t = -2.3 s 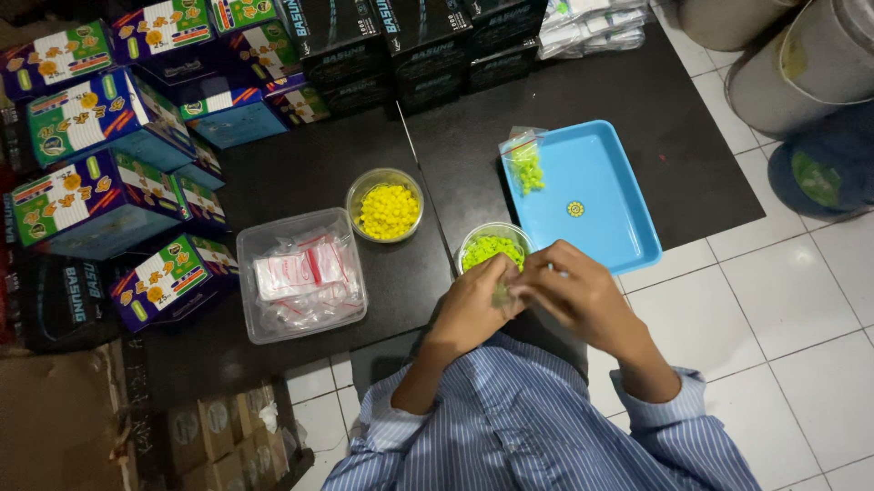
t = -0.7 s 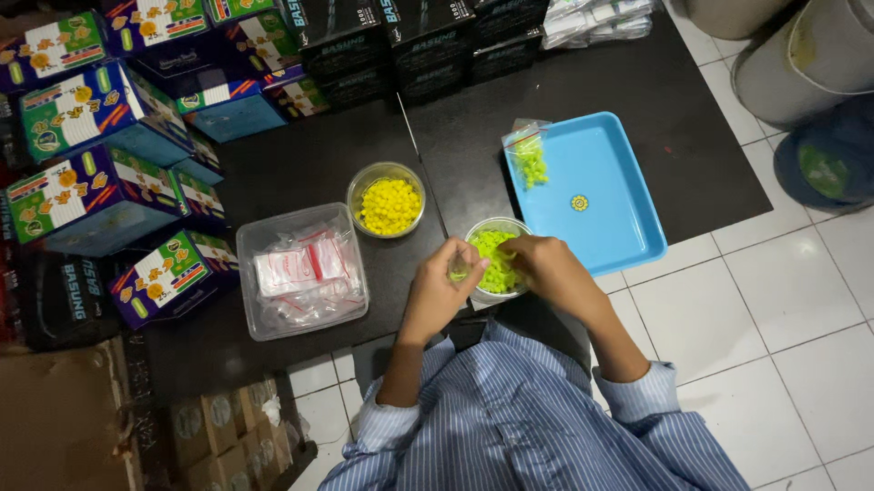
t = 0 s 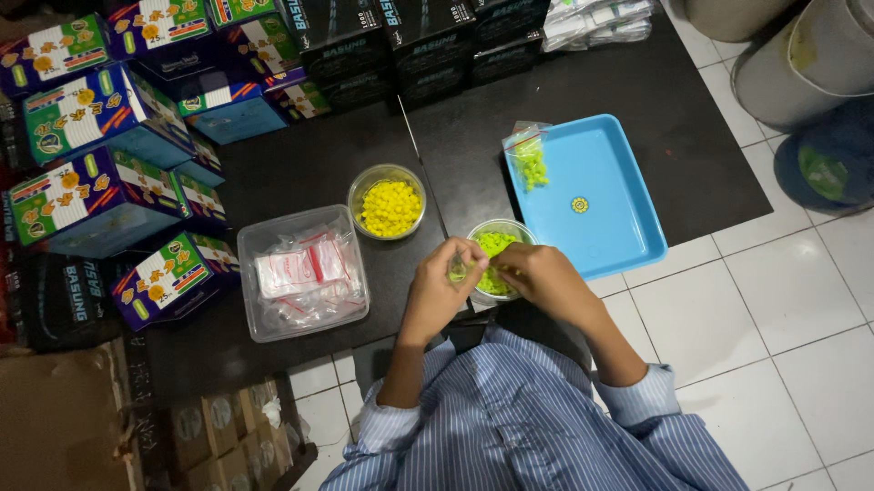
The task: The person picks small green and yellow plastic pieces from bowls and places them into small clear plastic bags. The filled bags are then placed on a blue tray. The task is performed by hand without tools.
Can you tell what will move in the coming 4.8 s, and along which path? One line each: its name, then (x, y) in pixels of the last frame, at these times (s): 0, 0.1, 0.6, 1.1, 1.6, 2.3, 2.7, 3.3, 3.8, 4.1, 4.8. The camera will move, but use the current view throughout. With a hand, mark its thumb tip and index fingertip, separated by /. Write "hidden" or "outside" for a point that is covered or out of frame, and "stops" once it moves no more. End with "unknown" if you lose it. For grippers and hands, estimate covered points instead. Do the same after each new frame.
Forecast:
small clear zip bag with green pieces: (459, 271) (468, 272) (482, 274) (490, 273) (503, 282) (508, 287) (476, 276) (456, 274) (461, 274) (459, 274) (477, 271)
pinch of green plastic pieces: hidden (489, 256) (524, 247) (584, 241) (566, 272) hidden hidden hidden hidden hidden hidden
left hand: (488, 261)/(467, 270) (497, 267)/(474, 270) (503, 271)/(487, 267) (523, 279)/(499, 268) (539, 284)/(521, 285) (535, 287)/(526, 277) (508, 265)/(480, 271) (479, 261)/(458, 265) (486, 260)/(463, 267) (482, 261)/(462, 269) (505, 258)/(482, 268)
right hand: (503, 278)/(494, 274) (506, 271)/(494, 265) (518, 257)/(519, 242) (570, 250)/(582, 232) (551, 282)/(564, 261) (517, 289)/(513, 275) (531, 261)/(525, 255) (505, 282)/(497, 277) (500, 281)/(499, 279) (502, 275)/(496, 257) (510, 261)/(500, 245)

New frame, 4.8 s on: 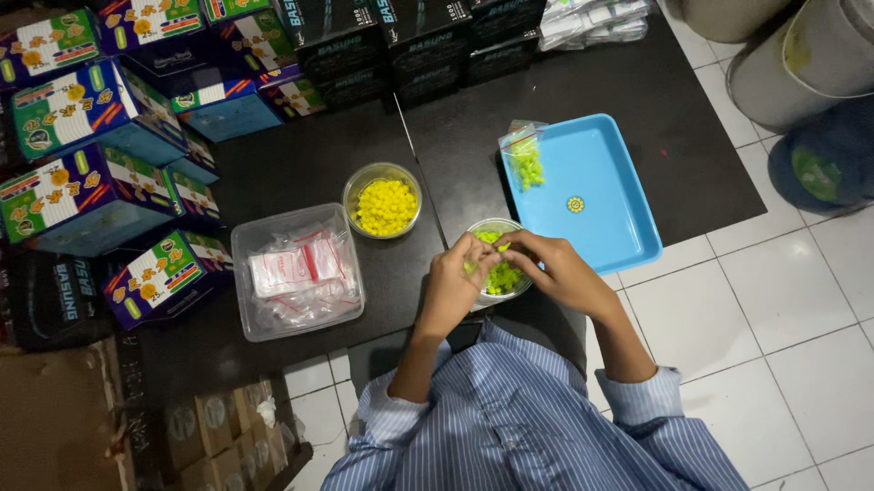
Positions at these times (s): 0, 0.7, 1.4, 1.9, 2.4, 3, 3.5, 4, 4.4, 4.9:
small clear zip bag with green pieces: (471, 267) (474, 271) (494, 279) (496, 279) (499, 276) (498, 279) (484, 271) (459, 281) (450, 280) (451, 266)
pinch of green plastic pieces: (503, 247) (538, 231) (524, 275) (506, 279) hidden hidden hidden hidden hidden hidden
left hand: (500, 254)/(477, 265) (502, 262)/(479, 268) (512, 278)/(503, 274) (517, 279)/(502, 268) (512, 279)/(504, 263) (521, 281)/(508, 268) (498, 279)/(501, 253) (455, 251)/(464, 235) (450, 260)/(460, 234) (471, 261)/(480, 245)
right hand: (505, 257)/(494, 242) (532, 236)/(527, 226) (518, 277)/(513, 270) (510, 279)/(504, 278) (501, 287)/(500, 277) (511, 281)/(516, 277) (515, 265)/(500, 254) (500, 279)/(490, 258) (494, 274)/(487, 262) (495, 266)/(490, 262)

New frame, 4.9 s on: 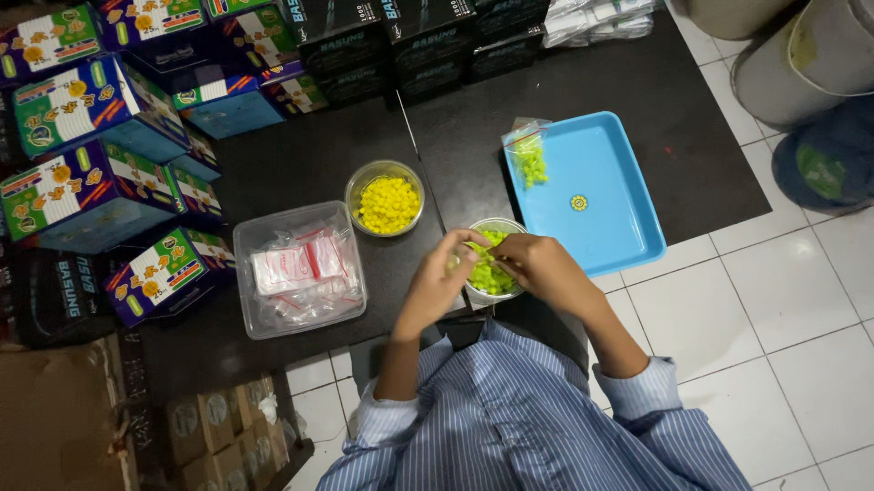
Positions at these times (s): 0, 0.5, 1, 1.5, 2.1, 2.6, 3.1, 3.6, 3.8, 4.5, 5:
small clear zip bag with green pieces: (455, 265) (472, 263) (480, 269) (478, 266) (486, 270) (490, 274) (492, 283) (452, 263) (446, 262) (471, 262) (470, 264)
pinch of green plastic pieces: (482, 251) (500, 251) (522, 244) (537, 243) (530, 273) (499, 271) hidden hidden hidden hidden hidden
left hand: (474, 259)/(484, 243) (498, 259)/(490, 254) (499, 263)/(496, 256) (502, 262)/(493, 258) (507, 266)/(501, 268) (511, 273)/(499, 264) (520, 282)/(502, 267) (469, 247)/(472, 241) (464, 241)/(464, 242) (493, 255)/(490, 247) (493, 260)/(493, 248)
right hand: (499, 264)/(493, 260) (506, 262)/(494, 248) (520, 249)/(512, 238) (533, 249)/(531, 240) (525, 280)/(519, 269) (503, 278)/(498, 269) (494, 287)/(500, 279) (510, 251)/(504, 245) (514, 266)/(502, 253) (495, 264)/(499, 250) (501, 265)/(498, 256)

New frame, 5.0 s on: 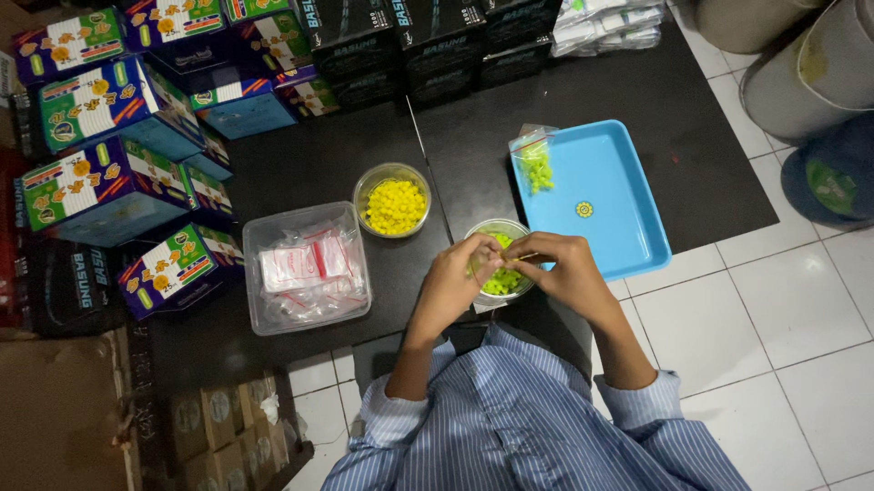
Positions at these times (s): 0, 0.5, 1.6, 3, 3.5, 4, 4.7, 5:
small clear zip bag with green pieces: (477, 266) (481, 269) (483, 267) (507, 275) (490, 279) (491, 260) (499, 275) (498, 274)
pinch of green plastic pieces: (504, 256) (518, 239) (540, 241) hidden hidden hidden hidden hidden
left hand: (499, 262)/(499, 251) (498, 264)/(502, 257) (510, 266)/(500, 258) (522, 290)/(525, 248) (474, 242)/(513, 195) (508, 265)/(496, 241) (495, 254)/(519, 249) (498, 255)/(513, 249)
right hand: (507, 268)/(504, 259) (524, 244)/(523, 235) (537, 251)/(548, 243) (530, 286)/(525, 282) (513, 280)/(499, 266) (507, 270)/(503, 261) (507, 256)/(510, 231) (508, 256)/(513, 234)

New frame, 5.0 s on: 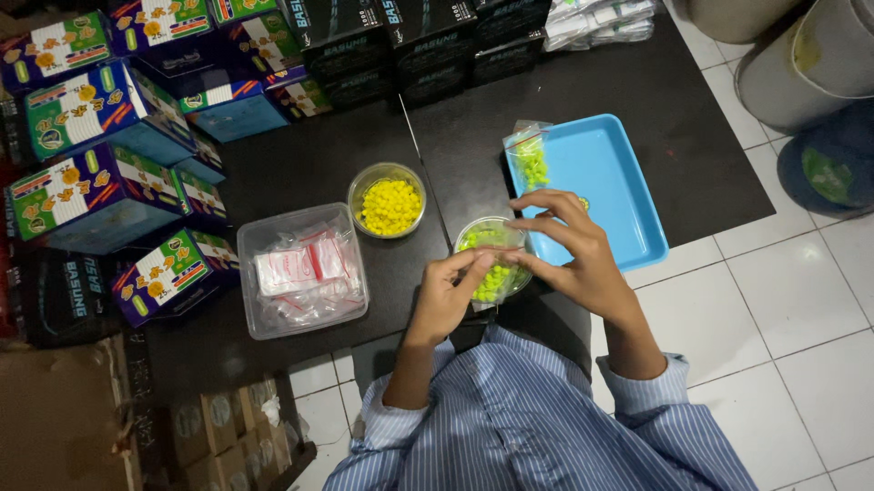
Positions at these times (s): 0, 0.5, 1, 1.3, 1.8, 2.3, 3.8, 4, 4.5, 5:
small clear zip bag with green pieces: (493, 273) (496, 273) (498, 268) (496, 271) (495, 280) (506, 265) (494, 244) (495, 244) (499, 247) (504, 250)
left hand: (493, 254)/(508, 247) (493, 259)/(507, 248) (491, 258)/(501, 252) (497, 256)/(507, 244) (493, 246)/(512, 241) (510, 285)/(508, 245) (494, 273)/(495, 235) (491, 274)/(493, 233) (482, 265)/(494, 232) (481, 260)/(500, 234)
right hand: (503, 254)/(507, 231) (508, 252)/(507, 250) (503, 265)/(506, 245) (508, 281)/(481, 273) (481, 288)/(491, 283) (499, 252)/(500, 229) (503, 265)/(512, 190) (502, 269)/(512, 187) (505, 281)/(515, 185) (488, 274)/(518, 179)

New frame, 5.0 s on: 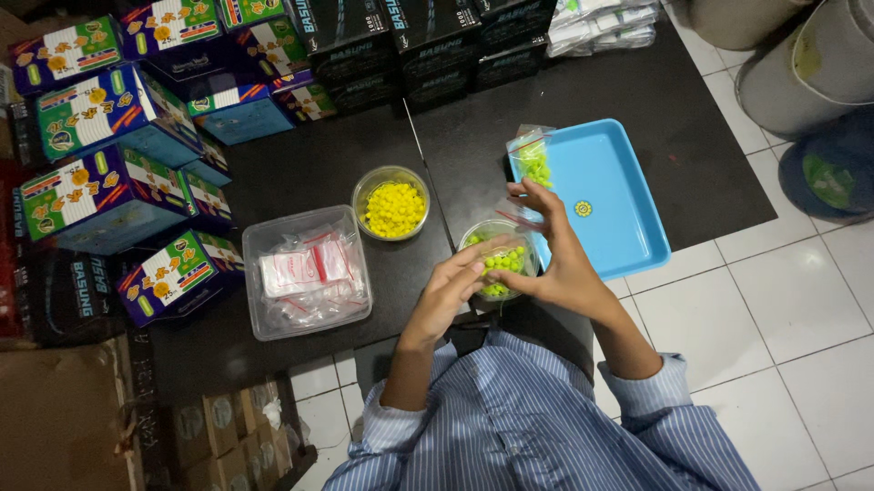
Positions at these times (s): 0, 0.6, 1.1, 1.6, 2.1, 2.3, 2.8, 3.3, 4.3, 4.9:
small clear zip bag with green pieces: (507, 251) (504, 247) (499, 256) (490, 276) (497, 272) (456, 266) (456, 267) (470, 278) stops
round bowl of green pieces: (497, 259) (497, 259) (497, 259) (497, 259) (497, 259) (497, 259) (498, 271) (499, 278) stops
left hand: (484, 261)/(503, 236) (479, 259)/(496, 233) (493, 278)/(506, 251) (514, 300)/(516, 279) (511, 272)/(515, 261) (490, 260)/(477, 258) (472, 268)/(463, 258) (499, 287)/(481, 277) (495, 276)/(480, 272) (488, 282)/(482, 272)
right hand: (491, 274)/(521, 181) (493, 269)/(537, 177) (507, 250)/(509, 239) (487, 285)/(488, 282) (504, 270)/(490, 274) (515, 261)/(506, 252) (505, 272)/(494, 266) (498, 275)/(490, 265) (501, 285)/(494, 262) (509, 277)/(506, 260)

